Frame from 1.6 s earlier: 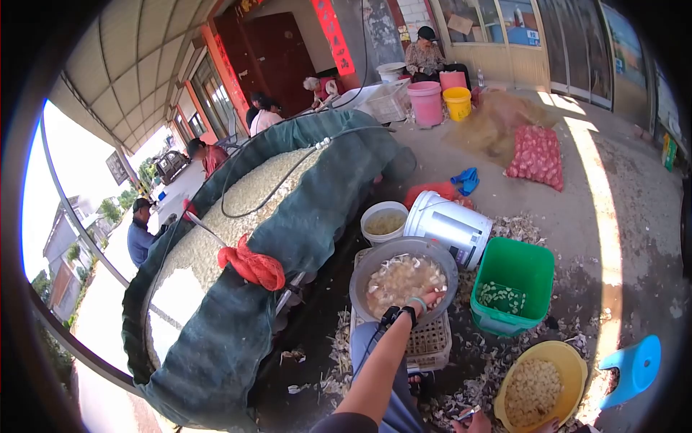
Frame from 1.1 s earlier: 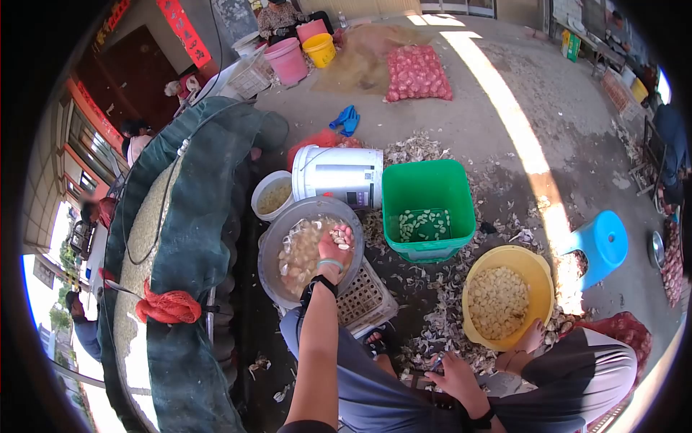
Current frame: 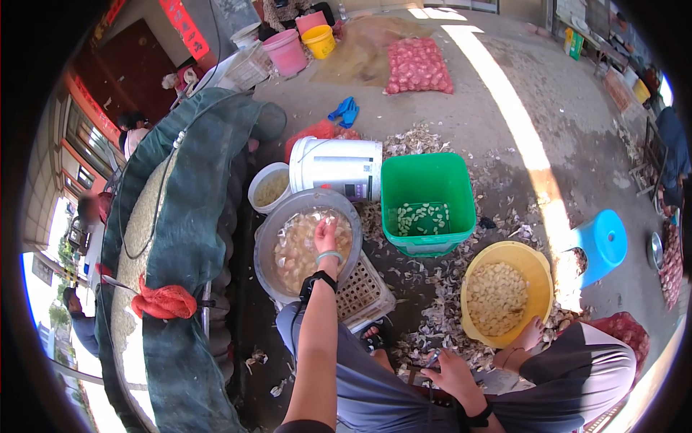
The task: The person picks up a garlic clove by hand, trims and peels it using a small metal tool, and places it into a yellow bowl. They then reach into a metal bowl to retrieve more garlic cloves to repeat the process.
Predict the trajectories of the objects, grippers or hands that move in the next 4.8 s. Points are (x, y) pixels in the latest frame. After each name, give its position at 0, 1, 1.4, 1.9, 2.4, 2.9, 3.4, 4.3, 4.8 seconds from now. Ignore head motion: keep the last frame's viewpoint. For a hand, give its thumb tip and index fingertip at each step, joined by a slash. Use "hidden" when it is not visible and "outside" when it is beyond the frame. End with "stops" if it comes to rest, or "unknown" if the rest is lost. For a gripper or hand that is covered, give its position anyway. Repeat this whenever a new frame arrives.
small metal peeling tool: (431, 363) (432, 361) (427, 359) (429, 360) (429, 362) (430, 363) (450, 354) (500, 328) (480, 323)
left hand: (331, 220)/(324, 217) (386, 241)/(381, 241) (357, 215)/(364, 225) (295, 244)/(298, 252) (307, 247)/(324, 257) (298, 242)/(308, 245) (371, 242)/(377, 244) (438, 298)/(453, 294) (444, 306)/(446, 308)
right hand: (426, 371)/(434, 359) (424, 371)/(434, 359) (420, 373)/(432, 360) (421, 372)/(430, 360) (423, 374)/(432, 360) (424, 376)/(435, 362) (537, 324)/(541, 320) (473, 327)/(484, 311) (459, 322)/(468, 310)

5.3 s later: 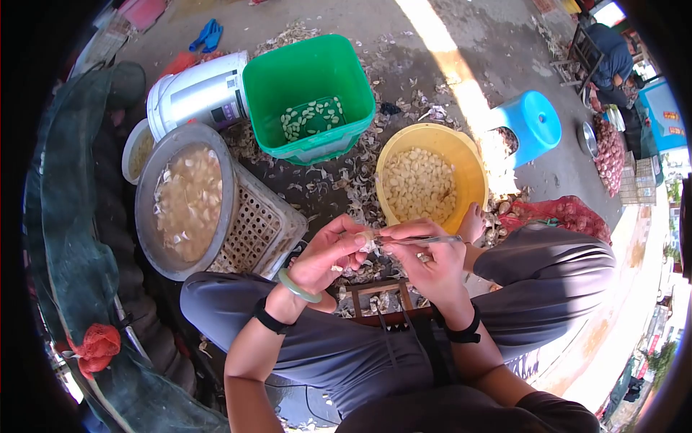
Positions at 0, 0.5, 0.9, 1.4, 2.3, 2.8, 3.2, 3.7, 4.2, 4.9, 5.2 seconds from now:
small metal peeling tool: (419, 239) (432, 231) (436, 227) (431, 243) (437, 225) (428, 244) (428, 246) (430, 243) (448, 227) (435, 222) (431, 227)
large garlic clove: (368, 240) (372, 236) (373, 239) (371, 234) (373, 231) (369, 226) (369, 227) (371, 226) (374, 232) stops
left hand: (362, 237)/(365, 234) (364, 235)/(379, 229) (364, 235)/(377, 231) (356, 228)/(369, 233) (363, 239)/(369, 224) (362, 237)/(364, 218) (362, 238)/(362, 217) (362, 236)/(364, 218) (359, 228)/(372, 224) stops
right hand: (391, 245)/(395, 233) (400, 236)/(405, 223) (400, 234)/(404, 225) (394, 249)/(402, 229) (401, 235)/(409, 216) (393, 240)/(407, 229) (392, 240)/(405, 228) (397, 237)/(409, 226) (412, 228)/(424, 210) (409, 227)/(418, 213) (401, 233)/(410, 219)

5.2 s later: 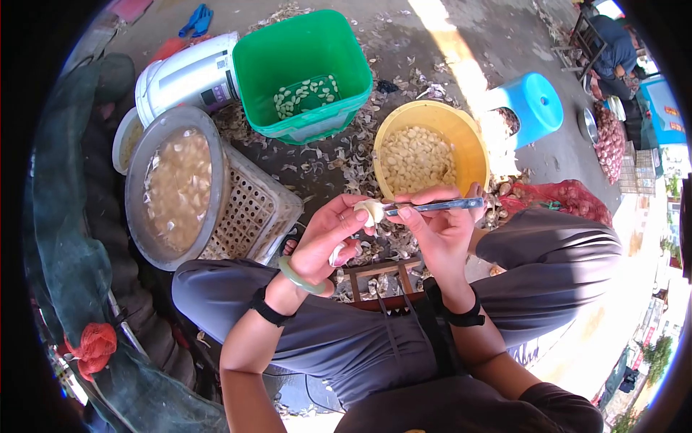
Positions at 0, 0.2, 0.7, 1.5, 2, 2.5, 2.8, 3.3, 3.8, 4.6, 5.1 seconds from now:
small metal peeling tool: (438, 206) (434, 195) (432, 192) (454, 185) (486, 186) (474, 197) (425, 195) (442, 184) (430, 193) (442, 194) (449, 194)
large garlic clove: (370, 212) (373, 210) (381, 209) (403, 193) (421, 188) (408, 200) (390, 204) (387, 189) (399, 208) (428, 190) hidden
unpeeled garlic clove: (336, 254) (336, 253) (338, 254) (340, 250) (346, 248) (352, 246) (356, 244) hidden hidden hidden (363, 220)
left hand: (362, 213)/(372, 203) (361, 217)/(370, 206) (364, 216)/(370, 207) (368, 209)/(380, 201) (417, 196)/(424, 192) (397, 194)/(400, 195) (376, 198)/(379, 206) (385, 203)/(375, 206) (393, 215)/(390, 216) (378, 200)/(387, 208) (333, 187)/(372, 188)
right hand: (405, 212)/(415, 197) (418, 198)/(420, 189) (427, 194)/(423, 187) (445, 185)/(443, 179) (471, 185)/(476, 176) (446, 199)/(457, 190) (428, 193)/(421, 189) (424, 196)/(425, 191) (411, 201)/(412, 201) (437, 183)/(429, 188) (472, 178)/(454, 182)

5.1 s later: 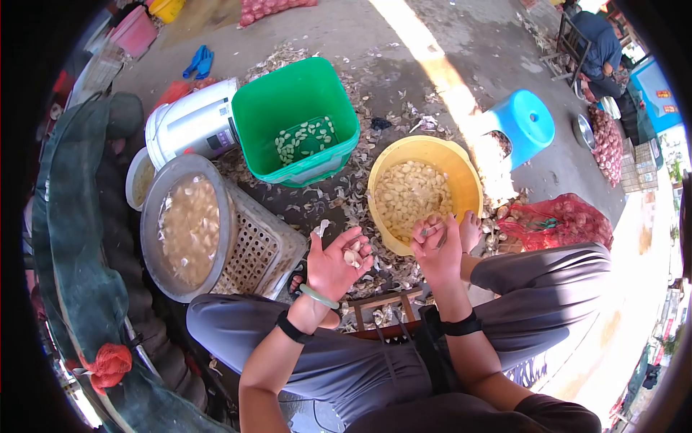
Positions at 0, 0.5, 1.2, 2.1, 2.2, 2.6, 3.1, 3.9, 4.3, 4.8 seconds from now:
small metal peeling tool: (429, 229) (421, 221) (411, 255) (412, 255) (407, 267) (422, 259) (416, 247) (433, 242) (425, 259) (422, 240)
small garlic clove: (354, 248) (362, 241) (372, 249) (368, 253) (344, 229) (369, 253) (364, 257) (360, 250) (368, 261) (364, 249)
unpeeled garlic clove: (351, 259) (348, 258) (342, 258) (341, 260) (321, 244) (336, 262) (331, 268) (324, 264) (332, 272) (332, 263)
left hand: (324, 231)/(358, 230) (359, 244)/(363, 231) (371, 258)/(372, 241) (360, 251)/(366, 239) (337, 232)/(341, 218) (369, 261)/(372, 247) (366, 259)/(363, 250) (358, 256)/(354, 245) (367, 266)/(367, 255) (362, 256)/(360, 243)
right hand: (451, 213)/(433, 218) (411, 229)/(402, 213) (390, 259)/(395, 244) (391, 255)/(393, 250) (386, 270)/(385, 265) (389, 263)/(397, 250) (391, 254)/(392, 243) (406, 250)/(410, 233) (387, 261)/(391, 252) (396, 243)/(401, 237)

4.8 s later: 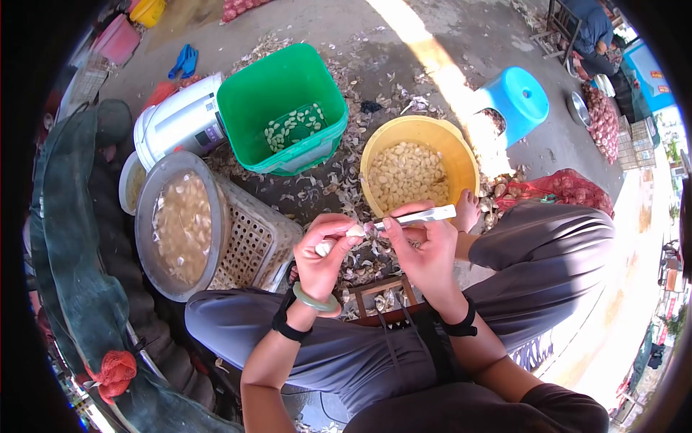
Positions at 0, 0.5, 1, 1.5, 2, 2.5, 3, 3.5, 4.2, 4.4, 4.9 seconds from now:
small metal peeling tool: (416, 218) (414, 214) (412, 221) (415, 215) (398, 245) (408, 239) (408, 244) (412, 240) (410, 210) (422, 216) (408, 222)
right hand: (389, 222)/(394, 215) (389, 225)/(390, 209) (386, 229)/(388, 213) (389, 226)/(391, 212) (375, 243)/(379, 226) (374, 244)/(379, 229) (374, 244)/(381, 229) (375, 244)/(385, 228) (403, 211)/(401, 204) (400, 225)/(406, 205) (382, 234)/(385, 220)

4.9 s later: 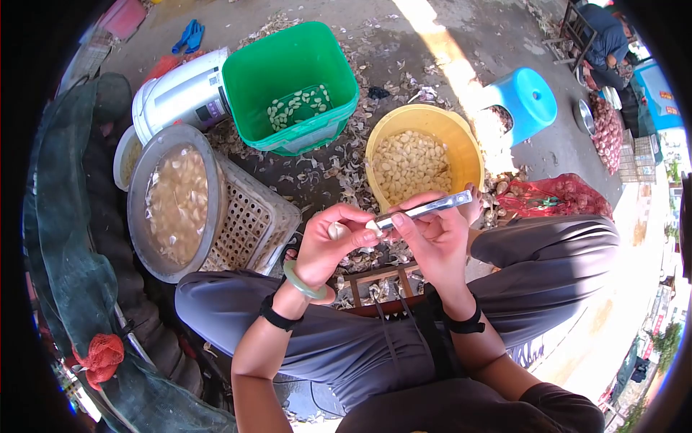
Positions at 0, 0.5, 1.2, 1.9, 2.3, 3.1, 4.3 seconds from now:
small metal peeling tool: (426, 209) (431, 217) (440, 197) (416, 205) (424, 217) (428, 223) (408, 205)
small garlic clove: (372, 226) (366, 219) (371, 218) (365, 214) (363, 216) (366, 218) (379, 198)
unpeeled garlic clove: (337, 231) (332, 226) (336, 229) (330, 226) (331, 226) (334, 225) (345, 218)
left hand: (369, 235)/(368, 220) (359, 221)/(363, 208) (368, 225)/(374, 207) (363, 221)/(362, 206) (361, 219)/(360, 207) (356, 220)/(362, 207) (372, 207)/(382, 188)
right hand: (398, 220)/(401, 205) (396, 227)/(402, 210) (415, 203)/(420, 192) (394, 214)/(398, 203) (392, 219)/(400, 205) (391, 228)/(402, 213) (402, 219)/(408, 207)

